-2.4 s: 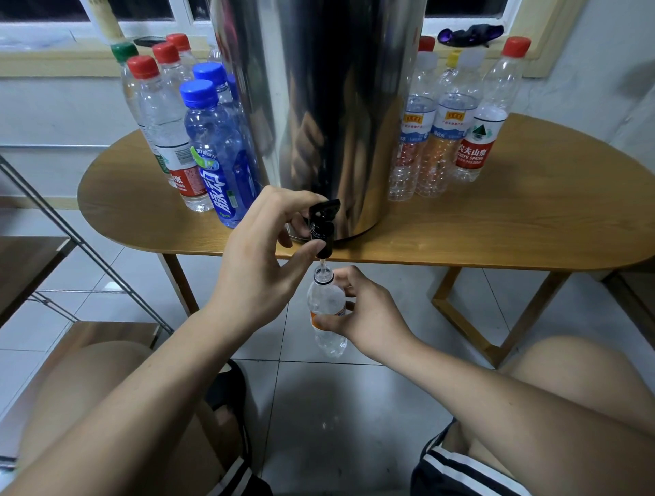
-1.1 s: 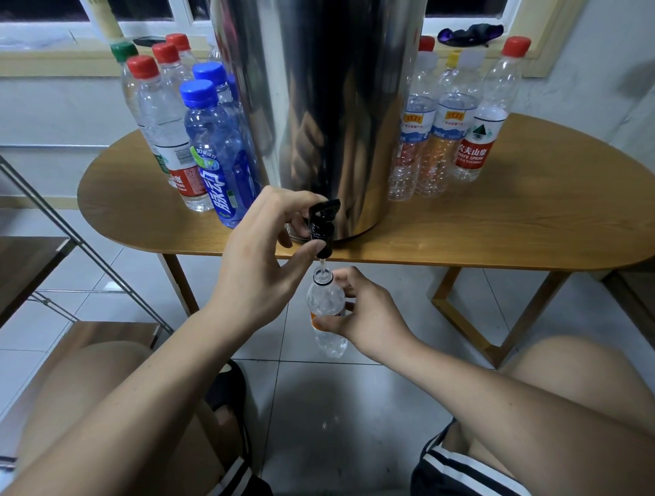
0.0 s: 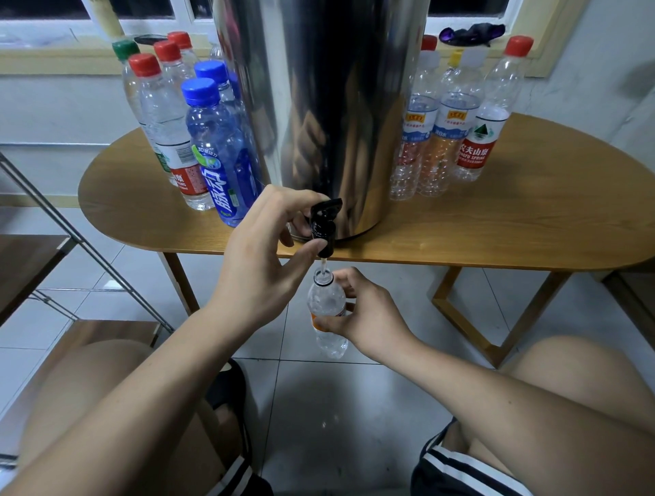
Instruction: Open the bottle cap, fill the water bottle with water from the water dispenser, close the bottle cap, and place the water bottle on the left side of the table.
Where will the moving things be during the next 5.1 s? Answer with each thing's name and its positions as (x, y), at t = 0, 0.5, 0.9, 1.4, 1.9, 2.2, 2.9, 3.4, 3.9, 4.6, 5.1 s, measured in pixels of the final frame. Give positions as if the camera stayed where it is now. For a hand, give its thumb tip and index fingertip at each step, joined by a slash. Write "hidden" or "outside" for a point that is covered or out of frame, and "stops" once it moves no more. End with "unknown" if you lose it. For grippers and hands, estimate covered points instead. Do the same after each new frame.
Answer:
clear bottle with orange label: (327, 314) (328, 314) (328, 313) (328, 314) (328, 314) (328, 313) (328, 318) (331, 324) (325, 335) (331, 332) (333, 331)
black bottle cap: hidden hidden hidden hidden hidden hidden (262, 243) (300, 272) (306, 291) (314, 295) (317, 293)
left hand: (318, 242)/(322, 200) (318, 242)/(323, 201) (318, 241)/(322, 201) (318, 241)/(322, 201) (317, 242)/(321, 202) (315, 243)/(311, 188) (277, 252)/(275, 235) (317, 285)/(305, 268) (341, 306)/(305, 293) (322, 312)/(339, 294) (318, 312)/(311, 288)
right hand: (316, 320)/(326, 283) (317, 320)/(327, 284) (316, 319)/(326, 283) (315, 320)/(327, 283) (315, 319)/(327, 282) (317, 319)/(328, 283) (317, 327)/(329, 286) (319, 331)/(329, 290) (313, 345)/(321, 309) (317, 339)/(323, 302) (318, 338)/(322, 297)

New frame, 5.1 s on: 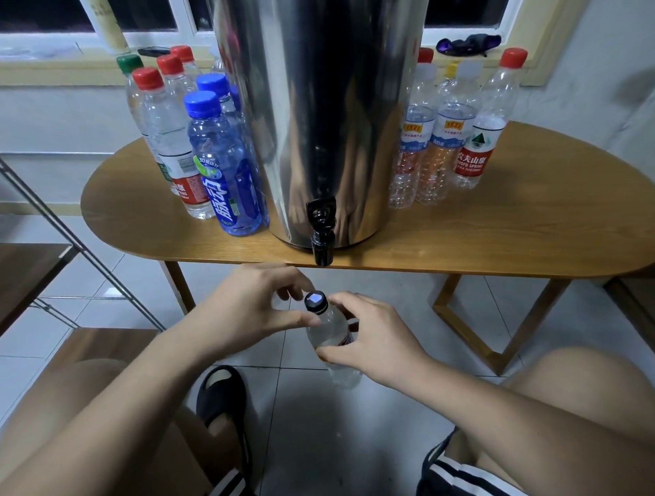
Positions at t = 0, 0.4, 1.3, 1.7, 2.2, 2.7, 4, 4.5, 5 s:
clear bottle with orange label: (333, 340) (331, 343) (338, 342) (338, 345) (342, 344) (343, 336) (195, 192) (161, 157) (170, 142)
black bottle cap: (316, 302) (317, 306) (320, 306) (321, 306) (326, 307) (335, 291) (149, 106) (118, 73) (138, 60)
left hand: (318, 321)/(311, 297) (322, 319)/(334, 304) (319, 314)/(325, 300) (330, 322)/(324, 300) (333, 310)/(301, 312) (321, 307)/(312, 291) (228, 229)/(202, 194) (198, 209)/(164, 174) (199, 188)/(178, 184)
right hand: (317, 347)/(322, 306) (316, 350)/(321, 311) (321, 350)/(323, 306) (320, 353)/(323, 315) (324, 352)/(328, 317) (328, 342)/(331, 300) (333, 326)/(333, 296) (333, 335)/(330, 311) (337, 332)/(335, 308)

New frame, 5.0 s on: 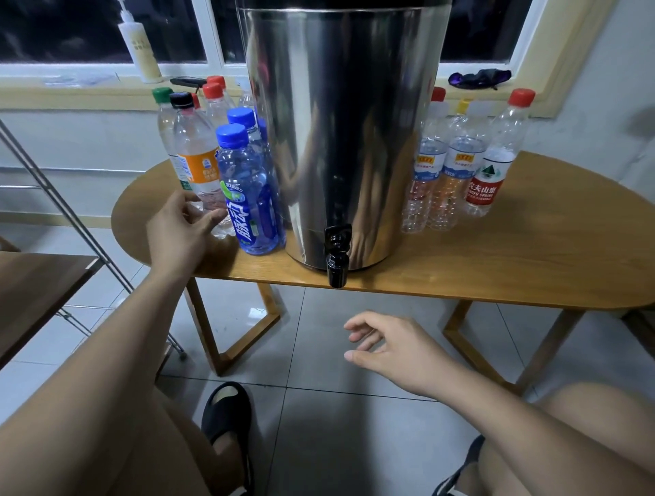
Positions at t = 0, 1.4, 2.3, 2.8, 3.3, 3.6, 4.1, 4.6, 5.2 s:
clear bottle with red and white label: (496, 159) (498, 156) (457, 241) (371, 328) (358, 360) (376, 379) (377, 380) (379, 375) (370, 355)
red bottle cap: (522, 97) (521, 97) (485, 162) (359, 275) (337, 312) (354, 327) (350, 327) (347, 331) (291, 274)
left hand: (222, 209)/(204, 205) (288, 291)/(288, 280) (294, 289)/(290, 270) (318, 312)/(312, 291) (341, 332)/(335, 311) (355, 347)/(355, 322) (347, 333)/(349, 321) (342, 340)/(348, 320) (300, 285)/(296, 270)
right hand: (347, 353)/(346, 329) (466, 195)/(499, 174) (425, 299)/(447, 252) (370, 378)/(380, 334) (355, 393)/(364, 323) (357, 386)/(362, 326) (354, 386)/(363, 331) (353, 387)/(361, 330) (349, 365)/(361, 313)

